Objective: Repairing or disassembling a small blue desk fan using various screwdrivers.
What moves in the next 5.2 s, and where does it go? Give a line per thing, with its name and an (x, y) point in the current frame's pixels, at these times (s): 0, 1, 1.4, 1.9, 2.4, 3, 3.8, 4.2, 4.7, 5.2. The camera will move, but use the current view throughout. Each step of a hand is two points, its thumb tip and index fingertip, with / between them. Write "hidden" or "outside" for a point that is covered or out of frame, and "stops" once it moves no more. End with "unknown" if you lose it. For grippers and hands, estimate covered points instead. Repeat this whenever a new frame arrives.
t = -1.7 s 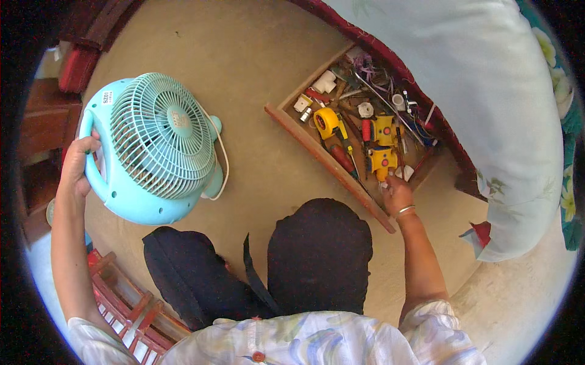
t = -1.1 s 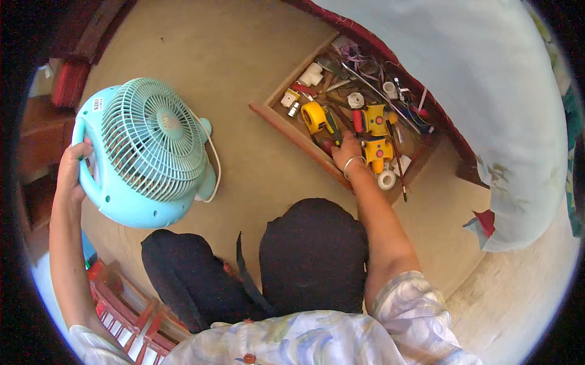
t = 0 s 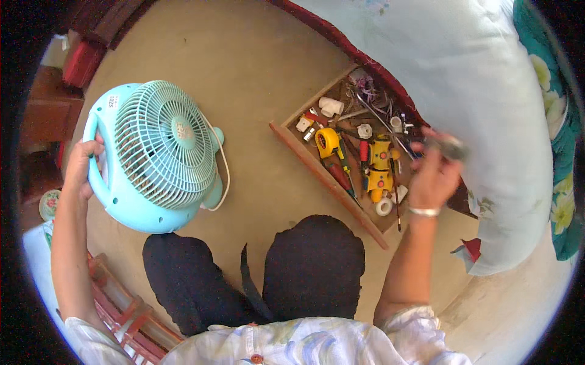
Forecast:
light blue desk fan: (155, 155) (160, 156) (153, 156) (155, 162) (150, 165) (142, 176) (136, 170) (132, 177) (132, 181) (132, 181)
long gray-handled screwdriver: (416, 140) (397, 171) (404, 177) (441, 192) (472, 200) (350, 170) (325, 138) (338, 146) (326, 153) (313, 142)
thin dark metal strip: hidden hidden (344, 133) (354, 134) (370, 136) (204, 149) (165, 148) (154, 159) stops
left hand: (100, 151)/(101, 142) (103, 145)/(105, 138) (95, 147)/(97, 141) (102, 151)/(104, 145) (99, 153)/(100, 146) (121, 147)/(123, 126) (123, 166)/(125, 161) (116, 172)/(118, 169) stops
right hand: (435, 141)/(437, 134) (433, 193)/(426, 184) (437, 196)/(427, 184) (457, 198)/(463, 190) (520, 225)/(510, 215) (439, 177)/(415, 181) (405, 132)/(382, 137) (419, 144)/(396, 149) (397, 155)/(377, 155) (384, 142)/(363, 143)

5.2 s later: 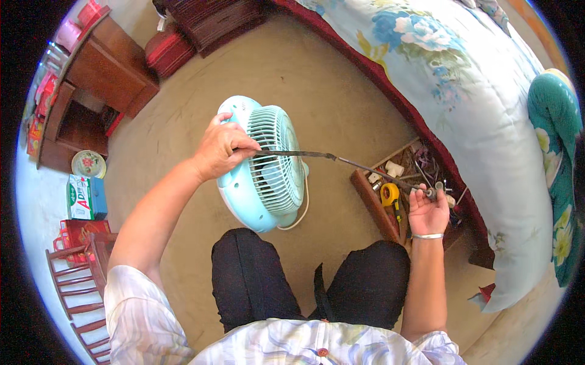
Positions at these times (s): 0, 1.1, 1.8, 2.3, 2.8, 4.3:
long gray-handled screwdriver: (398, 181) (395, 204) (377, 225) (375, 222) (406, 214) (454, 205)
thin dark metal strip: (292, 153) (264, 182) (263, 178) (266, 177) (296, 161) (411, 173)
left hand: (251, 154)/(255, 152) (243, 149)/(248, 150) (239, 146)/(247, 145) (245, 144)/(251, 143) (252, 144)/(261, 144) (242, 140)/(244, 122)
right hand: (442, 188)/(430, 186) (452, 209)/(445, 201) (443, 226)/(433, 216) (435, 223)/(424, 214) (458, 235)/(450, 220) (445, 204)/(446, 199)

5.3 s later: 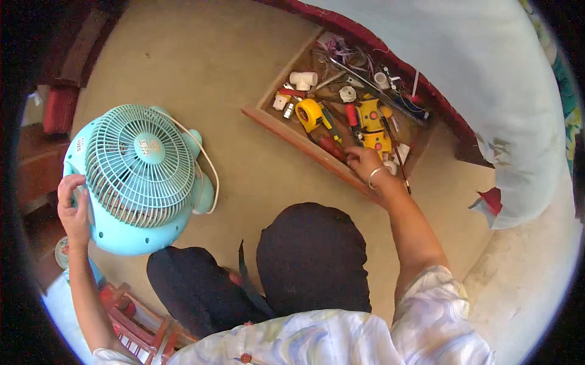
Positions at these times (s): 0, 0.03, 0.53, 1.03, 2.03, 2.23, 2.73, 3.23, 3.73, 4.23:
light blue desk fan: (137, 178) (136, 177) (136, 174) (134, 185) (140, 176) (117, 198) (117, 207) (118, 207) (122, 212) (126, 207)
yellow and black screwdriver: (335, 134) (335, 134) (335, 134) (335, 134) (353, 116) (326, 115) (351, 112) (138, 274) (141, 242) (143, 223)
left hand: (80, 193)/(78, 183) (80, 191)/(79, 181) (80, 190)/(78, 181) (80, 197)/(78, 188) (84, 188)/(83, 179) (72, 207)/(62, 193) (88, 217)/(78, 195) (91, 213)/(82, 193) (96, 212)/(88, 194) (97, 207)/(90, 192)
right hand: (350, 161)/(346, 152) (349, 157)/(346, 149) (351, 141)/(348, 139) (348, 148)/(348, 142) (356, 142)/(348, 123) (331, 143)/(332, 126) (341, 135)/(341, 125) (132, 279)/(125, 273) (126, 258)/(124, 249) (122, 244)/(123, 235)

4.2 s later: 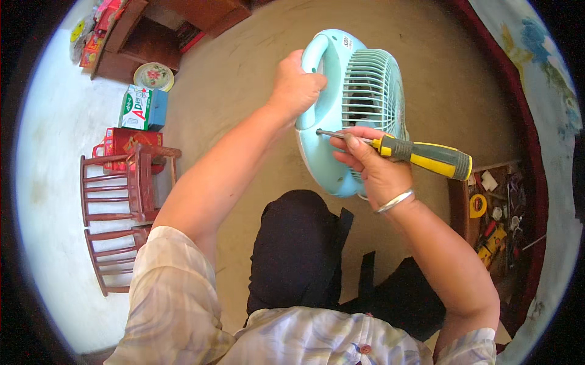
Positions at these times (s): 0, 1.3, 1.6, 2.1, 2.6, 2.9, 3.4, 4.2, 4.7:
light blue desk fan: (350, 111) (348, 106) (348, 110) (346, 107) (350, 100) (354, 94) (344, 96) (348, 108) (354, 108)
yellow and black screwdriver: (400, 150) (404, 176) (383, 201) (377, 187) (524, 177) (488, 218) (485, 203) stops
red and green screwdriver: (483, 226) (483, 226) (483, 226) (483, 226) (483, 226) (483, 226) (485, 211) (479, 197) (402, 179)
left hand: (324, 79)/(321, 61) (316, 70)/(317, 54) (315, 72)/(316, 57) (307, 72)/(308, 57) (303, 64)/(306, 53) (305, 50)/(309, 36) (292, 48)/(295, 33) (315, 79)/(318, 61) (326, 77)/(327, 64)
right hand: (353, 136)/(347, 128) (357, 175)/(355, 168) (348, 185)/(345, 177) (343, 175)/(339, 166) (498, 196)/(497, 202) (484, 237)/(485, 239) (465, 214)/(469, 206) (519, 230)/(518, 219) (458, 219)/(467, 204)

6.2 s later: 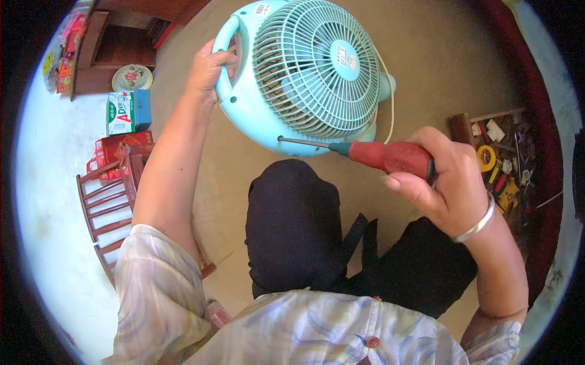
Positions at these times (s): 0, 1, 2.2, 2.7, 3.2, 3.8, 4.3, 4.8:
light blue desk fan: (300, 77) (298, 74) (297, 59) (300, 59) (295, 61) (293, 56) (296, 60) (330, 51)
red and green screwdriver: (358, 151) (363, 147) (359, 128) (370, 124) (368, 128) (380, 118) (425, 94) (454, 45)
left hand: (239, 57)/(240, 38) (233, 57)/(234, 41) (225, 57)/(230, 22) (225, 57)/(230, 21) (217, 63)/(222, 27) (212, 63)/(216, 30) (222, 78)/(219, 41) (255, 68)/(255, 19)
right hand: (397, 175)/(409, 141) (418, 178)/(417, 136) (428, 173)/(432, 119) (433, 175)/(437, 118) (431, 182)/(436, 119) (448, 164)/(450, 106) (523, 153)/(513, 110) (554, 134)/(549, 92)

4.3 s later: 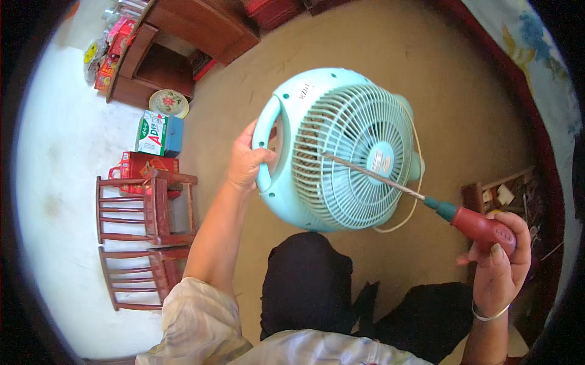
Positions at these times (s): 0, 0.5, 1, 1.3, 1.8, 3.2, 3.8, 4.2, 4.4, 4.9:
light blue desk fan: (335, 150) (365, 155) (367, 157) (365, 158) (363, 154) (381, 156) (376, 159) (372, 163) (376, 152) (381, 140)
red and green screwdriver: (430, 203) (457, 167) (455, 168) (446, 160) (446, 145) (464, 192) (480, 281) (482, 266) (481, 257) (481, 257)
wooden tool drawer: (501, 214) (501, 214) (501, 214) (501, 214) (501, 214) (501, 214) (501, 214) (501, 214) (524, 254) (505, 243)
left hand: (271, 154)/(271, 116) (307, 161)/(310, 111) (309, 170)/(313, 115) (307, 170)/(311, 113) (309, 163)/(317, 113) (327, 166)/(333, 112) (311, 142)/(314, 101) (315, 145)/(318, 109) (320, 120)/(321, 89) (333, 97)/(338, 73)
right hand: (493, 247)/(495, 211) (522, 230)/(529, 193) (519, 234)/(525, 191) (508, 214)/(503, 191) (508, 197)/(508, 164) (514, 241)/(518, 213) (478, 293)/(481, 287) (479, 275)/(487, 267) (473, 272)/(480, 265) (442, 281)/(445, 275)

